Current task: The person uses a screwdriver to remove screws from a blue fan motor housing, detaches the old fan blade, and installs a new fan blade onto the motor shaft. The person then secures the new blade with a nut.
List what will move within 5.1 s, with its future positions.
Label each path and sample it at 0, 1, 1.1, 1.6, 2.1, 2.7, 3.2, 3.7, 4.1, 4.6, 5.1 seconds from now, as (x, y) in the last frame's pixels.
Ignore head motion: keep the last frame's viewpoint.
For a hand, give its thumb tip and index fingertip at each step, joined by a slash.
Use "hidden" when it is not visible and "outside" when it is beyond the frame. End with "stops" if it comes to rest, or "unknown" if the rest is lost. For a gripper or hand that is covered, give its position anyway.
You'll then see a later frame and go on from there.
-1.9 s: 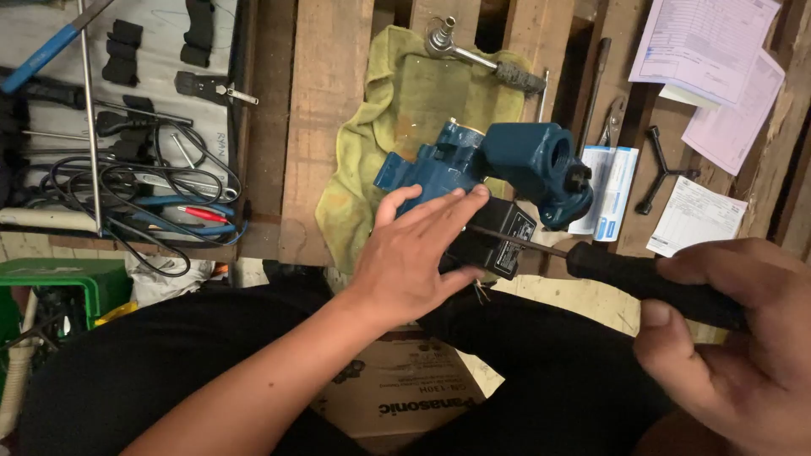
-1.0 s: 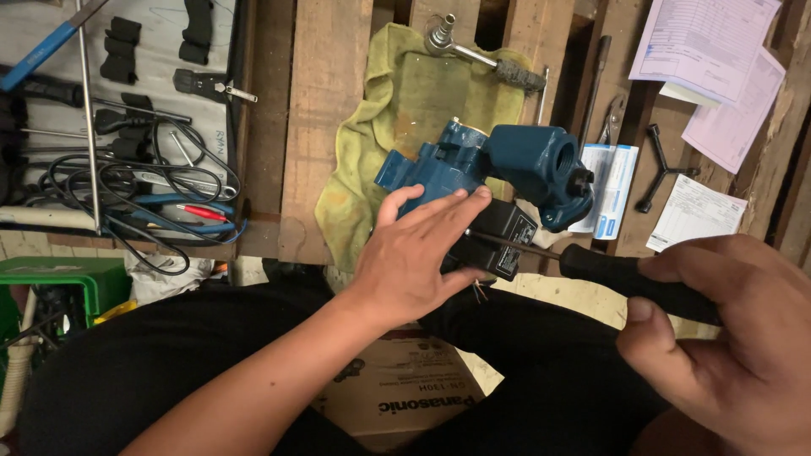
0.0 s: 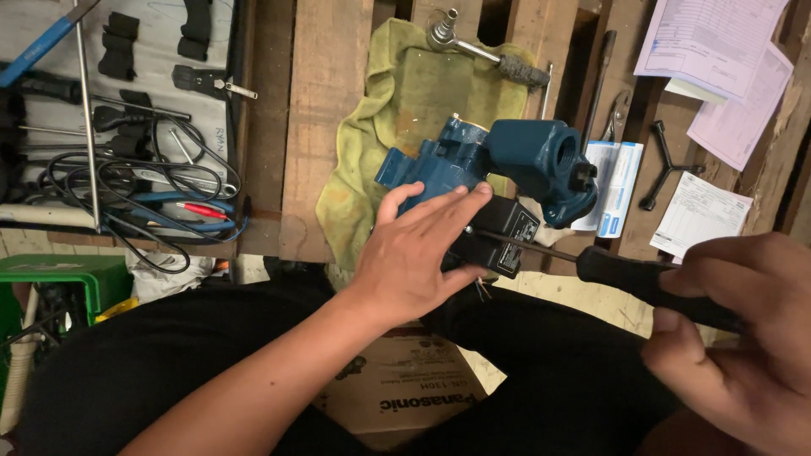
long black-handled screwdriver: (616, 271) (603, 273) (603, 273) (598, 280) (593, 300) (588, 283) (595, 289) (596, 283) (593, 281) (600, 276) (599, 278)
right hand: (668, 316)/(669, 278) (643, 316)/(650, 265) (645, 308)/(650, 263) (627, 315)/(655, 273) (627, 332)/(649, 313) (625, 334)/(628, 286) (630, 331)/(662, 313) (658, 292)/(663, 297) (657, 296)/(662, 294) (634, 327)/(682, 264) (637, 330)/(675, 277)

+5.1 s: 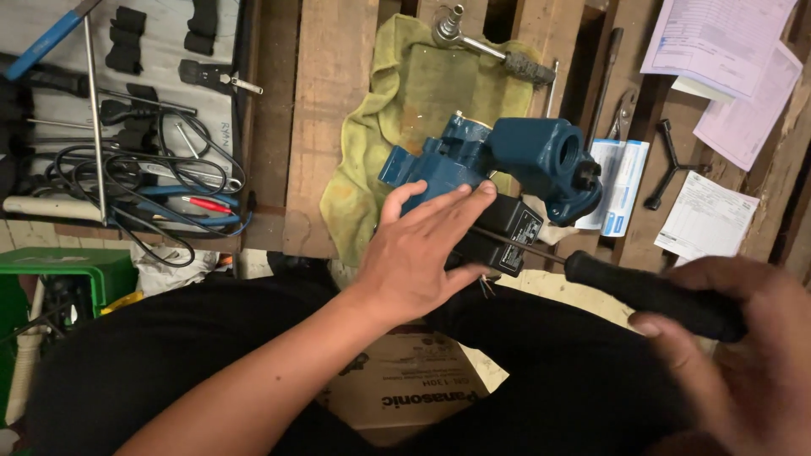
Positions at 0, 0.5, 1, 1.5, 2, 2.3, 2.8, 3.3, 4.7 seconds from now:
right hand: (643, 330)/(683, 277) (663, 302)/(667, 297) (642, 314)/(662, 253) (640, 312)/(688, 259) (632, 320)/(671, 269) (641, 321)/(688, 275) (645, 318)/(686, 271) (649, 319)/(686, 261) (647, 274)/(676, 285)

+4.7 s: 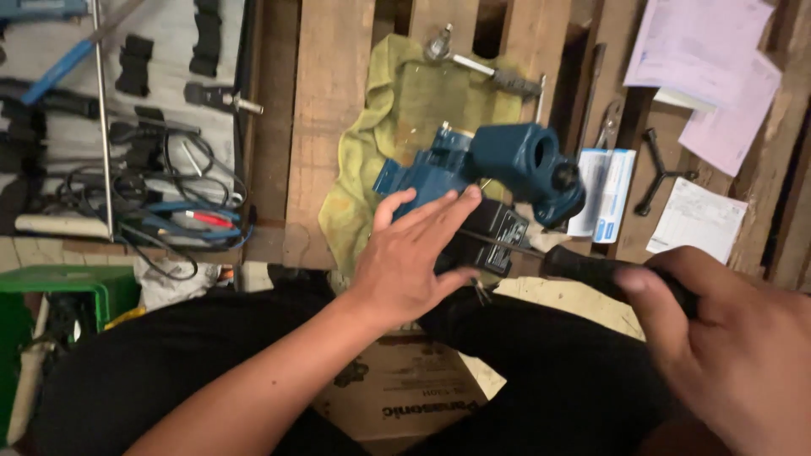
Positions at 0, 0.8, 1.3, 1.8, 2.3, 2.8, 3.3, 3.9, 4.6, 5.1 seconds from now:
blue pump motor with black terminal box: (471, 191) (474, 188) (475, 188) (472, 184) (472, 184) (472, 179) (471, 157) (475, 155) (458, 158) (471, 155)
long black-handled screwdriver: (580, 269) (574, 265) (574, 267) (570, 255) (561, 251) (551, 234) (708, 226) (605, 207) (588, 221) (594, 231)
left hand: (477, 277)/(476, 196) (478, 272)/(475, 191) (477, 271)/(475, 193) (475, 269)/(474, 190) (470, 263)/(473, 188) (459, 259)/(472, 177) (437, 215)/(451, 124) (461, 220)/(434, 138) (425, 222)/(413, 129) (426, 210)/(425, 111)
right hand: (629, 274)/(659, 284) (604, 299)/(638, 283) (624, 275)/(642, 280) (603, 282)/(631, 258) (589, 283)/(631, 269) (580, 263)/(613, 237) (785, 190)/outside (527, 166)/(547, 122) (509, 192)/(540, 146) (511, 201)/(546, 177)

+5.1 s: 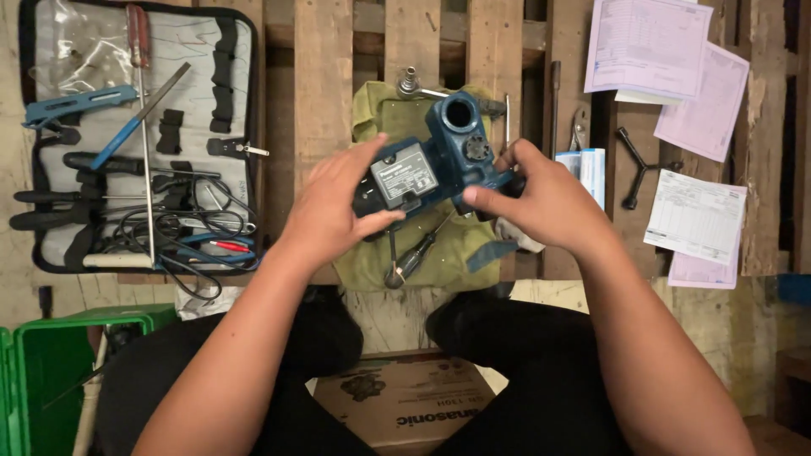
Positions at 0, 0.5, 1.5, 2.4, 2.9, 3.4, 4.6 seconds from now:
blue pump motor with black terminal box: (428, 168) (430, 165) (440, 167) (447, 170) (441, 173) stops
long black-handled screwdriver: (547, 222) (557, 231) (568, 230) (537, 146) (497, 135) (498, 155) (487, 165)
left hand: (399, 220)/(386, 138) (396, 247)/(356, 149) (412, 239)/(359, 143) (409, 230)/(385, 153) (408, 229)/(400, 158) stops
right hand: (464, 202)/(499, 180) (492, 183)/(516, 172) (502, 190)/(522, 181) (603, 113)/(602, 113) (543, 96)/(552, 93) (531, 121)/(550, 145) (513, 151)/(538, 122)

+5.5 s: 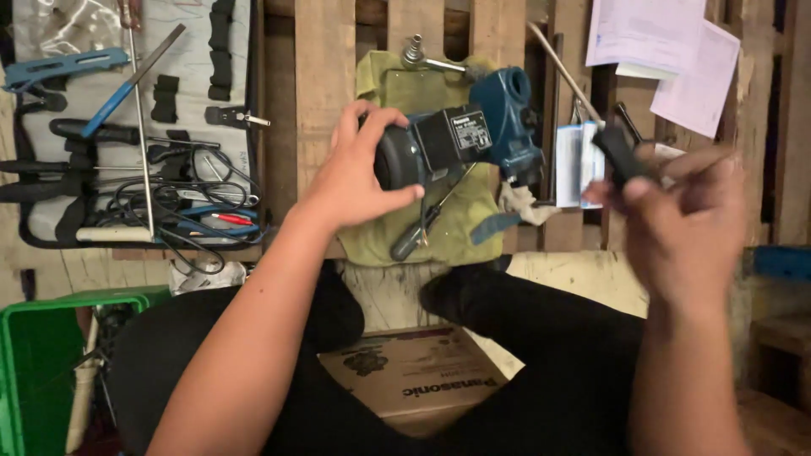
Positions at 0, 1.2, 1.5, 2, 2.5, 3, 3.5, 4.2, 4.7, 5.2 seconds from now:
long black-handled screwdriver: (608, 139) (386, 262) (386, 264) (387, 263) (390, 263) (388, 263) (390, 264) (386, 265) stops
right hand: (631, 187)/(670, 174) (387, 273)/(380, 266) (387, 275)/(379, 267) (388, 273)/(380, 266) (393, 270)/(383, 265) (390, 272)/(379, 268) (391, 273)/(386, 264) (388, 274)/(381, 267) (389, 272)/(382, 267) (385, 274)/(369, 266)

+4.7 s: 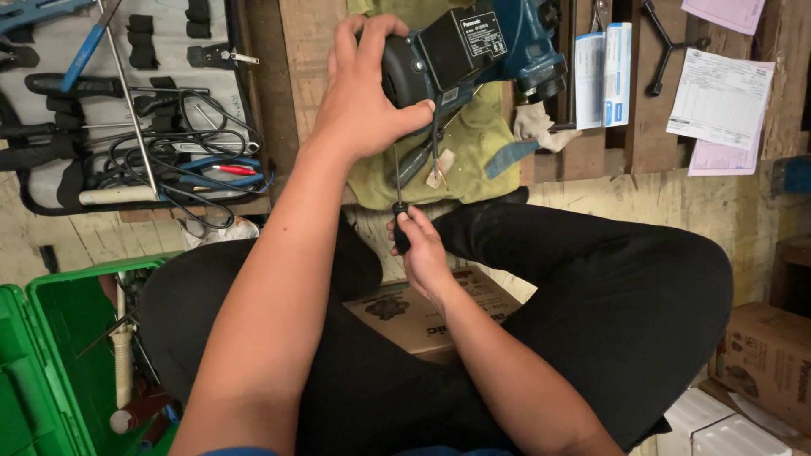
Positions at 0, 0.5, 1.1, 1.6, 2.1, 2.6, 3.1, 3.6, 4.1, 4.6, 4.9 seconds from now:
blue pump motor with black terminal box: (473, 48) (474, 49) (474, 50) (473, 47) (457, 51) (449, 58) (450, 46) (461, 93) (462, 81) (460, 77) (442, 74)
long black-handled screwdriver: (399, 208) (393, 209) (394, 208) (398, 208) (634, 144) (581, 3) (590, 48) (562, 112) (613, 17) outside outside
left hand: (425, 109)/(405, 40) (425, 109)/(406, 39) (425, 110)/(405, 40) (423, 111)/(405, 38) (426, 113)/(382, 25) (377, 27)/(348, 61) (405, 47)/(358, 10) (441, 119)/(393, 42) (444, 100)/(396, 40) (444, 108)/(393, 41) (444, 107)/(394, 39)
right hand: (401, 215)/(394, 211) (397, 217)/(380, 210) (387, 221)/(399, 211) (389, 219)/(393, 217) (610, 151)/(615, 177) (522, 50)/(566, 35) (525, 81)/(562, 86) (518, 132)/(546, 142) (613, 65)/outside outside outside

